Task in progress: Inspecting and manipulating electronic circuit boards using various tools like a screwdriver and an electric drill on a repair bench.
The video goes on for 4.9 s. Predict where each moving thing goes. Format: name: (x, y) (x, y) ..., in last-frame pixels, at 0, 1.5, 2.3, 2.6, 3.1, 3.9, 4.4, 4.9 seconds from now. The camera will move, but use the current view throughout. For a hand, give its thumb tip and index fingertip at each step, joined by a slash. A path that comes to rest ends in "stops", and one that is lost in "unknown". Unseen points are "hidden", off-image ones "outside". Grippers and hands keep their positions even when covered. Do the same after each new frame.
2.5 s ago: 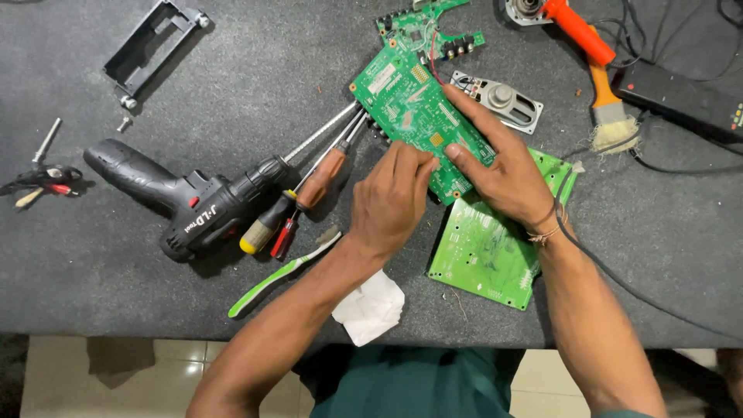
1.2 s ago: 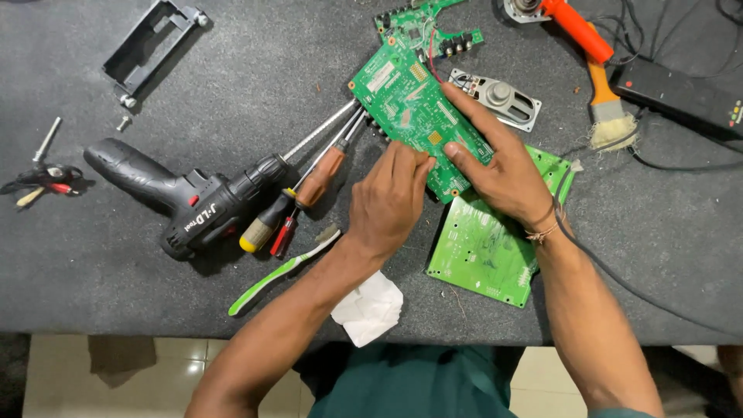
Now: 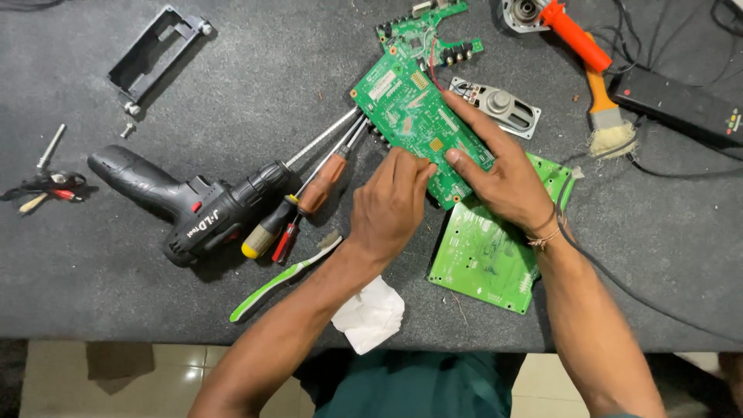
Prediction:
left hand: (431, 166)/(417, 174) (434, 166)/(423, 167) (435, 162)/(424, 163) (446, 172)/(434, 177) (433, 165)/(423, 161) (433, 165)/(428, 159) (432, 159)/(424, 150) (431, 161)/(420, 157)

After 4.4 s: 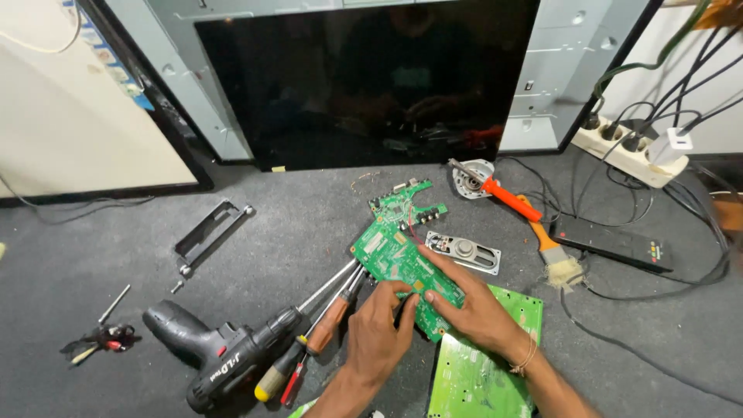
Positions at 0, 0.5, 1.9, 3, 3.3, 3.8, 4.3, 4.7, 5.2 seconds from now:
left hand: (415, 298)/(408, 291) (415, 300)/(405, 297) stops

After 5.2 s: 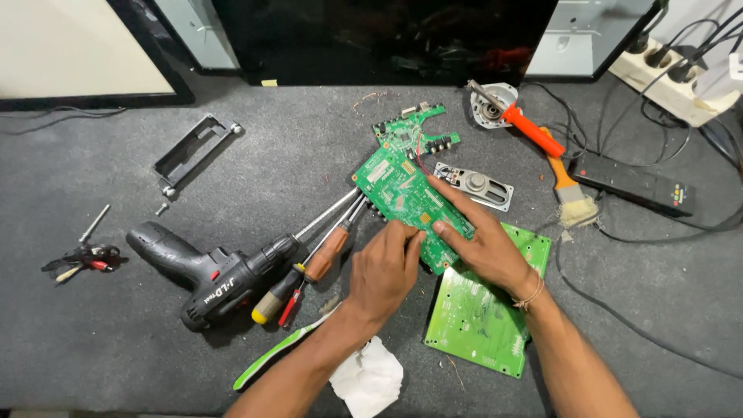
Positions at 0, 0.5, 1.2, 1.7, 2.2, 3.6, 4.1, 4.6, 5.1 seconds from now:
small red screwdriver: (294, 302) (294, 302) (294, 302) (294, 302) hidden (303, 320) (283, 333) (342, 302) (346, 298)
blade with yellow taped handle: hidden hidden hidden (409, 245) (384, 258) (366, 279) stops
left hand: (423, 235)/(412, 236) (425, 241)/(415, 240) (424, 237)/(414, 239) (407, 230)/(399, 229) (380, 265)/(381, 264) (309, 321)/(307, 304) (283, 339)/(288, 318) (336, 313)/(338, 281) (340, 310)/(345, 283)
right hand: (435, 227)/(430, 179) (435, 226)/(430, 178) (434, 226)/(429, 178) (435, 229)/(429, 178) (431, 232)/(426, 188) (439, 221)/(437, 193) (447, 217)/(442, 196) (414, 262)/(407, 208) (448, 241)/(436, 215)

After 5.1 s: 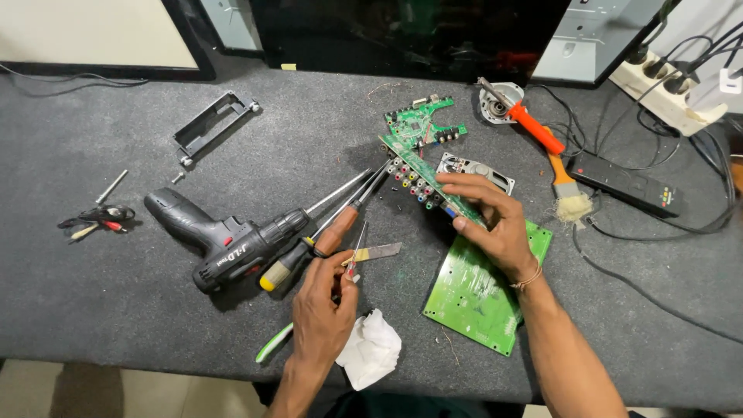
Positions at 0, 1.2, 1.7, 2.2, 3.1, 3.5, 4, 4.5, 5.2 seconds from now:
dark green circuit board with connectors: (430, 186) (448, 182) (446, 182) (435, 185) (423, 192) (423, 192) (417, 195) (435, 189) (447, 188)
small red screwdriver: (351, 269) (353, 271) (353, 271) (353, 271) (398, 288) stops
long brown-handled screwdriver: (353, 209) (353, 209) (353, 209) (353, 209) (351, 211) (350, 212) (352, 214) (347, 214) (226, 216)
left hand: (345, 280)/(351, 255) (351, 277)/(355, 256) (352, 276)/(357, 255) (356, 276)/(358, 258) (340, 241)/(331, 223) (337, 244)/(327, 229) (338, 248)/(327, 233) (330, 239)/(322, 224) (177, 239)/(187, 236)
right hand: (453, 217)/(443, 192) (515, 160)/(461, 161) (518, 163)/(462, 166) (499, 169)/(469, 166) (492, 172)/(474, 179) (483, 177)/(470, 184) (440, 202)/(449, 182) (469, 185)/(468, 167) (481, 182)/(480, 165)

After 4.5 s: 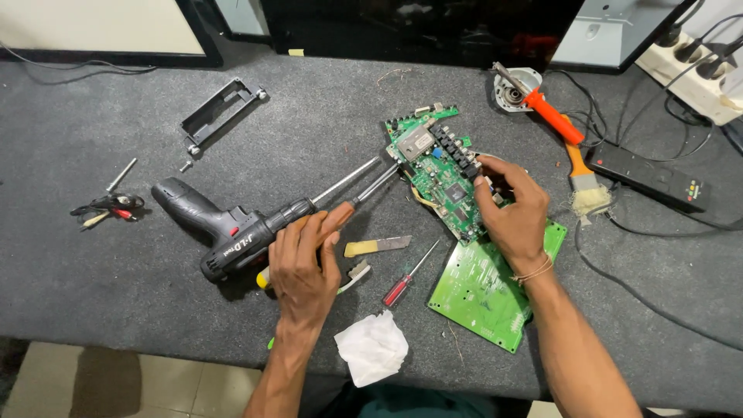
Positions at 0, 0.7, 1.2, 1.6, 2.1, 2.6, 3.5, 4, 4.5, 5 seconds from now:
dark green circuit board with connectors: (442, 181) (456, 181) (449, 186) (443, 187) (443, 190) (418, 170) stops
light green circuit board: (495, 276) (495, 276) (495, 276) (495, 276) (495, 276) (495, 276) (497, 269) (503, 307) (467, 232) (457, 240)
long brown-handled screwdriver: (352, 206) (229, 207) (248, 206) stops
green and white toothbrush: (345, 287) (345, 287) (345, 287) (345, 287) (345, 287) (345, 287) (342, 275) (331, 282) (340, 277) (415, 252)
left hand: (334, 231)/(326, 216) (179, 230)/(189, 227) (216, 226)/(210, 223) (315, 268)/(302, 248) (368, 295)/(353, 268) (393, 262)/(383, 237) (360, 274)/(353, 250) (336, 285)/(335, 277) (349, 284)/(344, 262) (413, 263)/(419, 239)
right hand: (479, 177)/(478, 158) (492, 174)/(491, 156) (486, 175)/(481, 159) (484, 176)/(478, 162) (486, 176)/(477, 165) (484, 178)/(470, 164) (498, 221)/(517, 199) (521, 269)/(531, 275) (517, 217)/(507, 210) (494, 241)/(491, 231)

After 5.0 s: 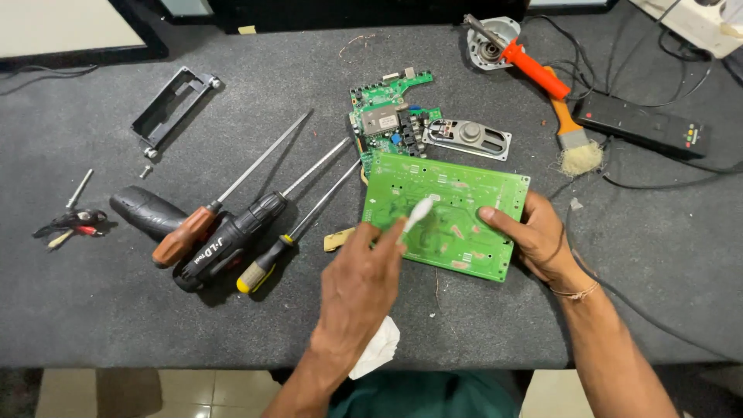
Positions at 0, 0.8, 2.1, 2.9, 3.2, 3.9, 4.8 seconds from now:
light green circuit board: (443, 217) (437, 224) (447, 256) stops
green and white toothbrush: (403, 232) (285, 284) stops
blade with yellow taped handle: (344, 238) (347, 238) (381, 192) (384, 181) (387, 181) stops
left hand: (398, 246)/(402, 222) (354, 251)/(349, 225) (390, 201)/(389, 202) (404, 199)/(407, 203) (410, 196)/(407, 199) stops
right hand: (483, 214)/(480, 203) (517, 189)/(532, 201) (465, 238)/(452, 222) (450, 231)/(434, 211) (448, 229)/(433, 209) stops

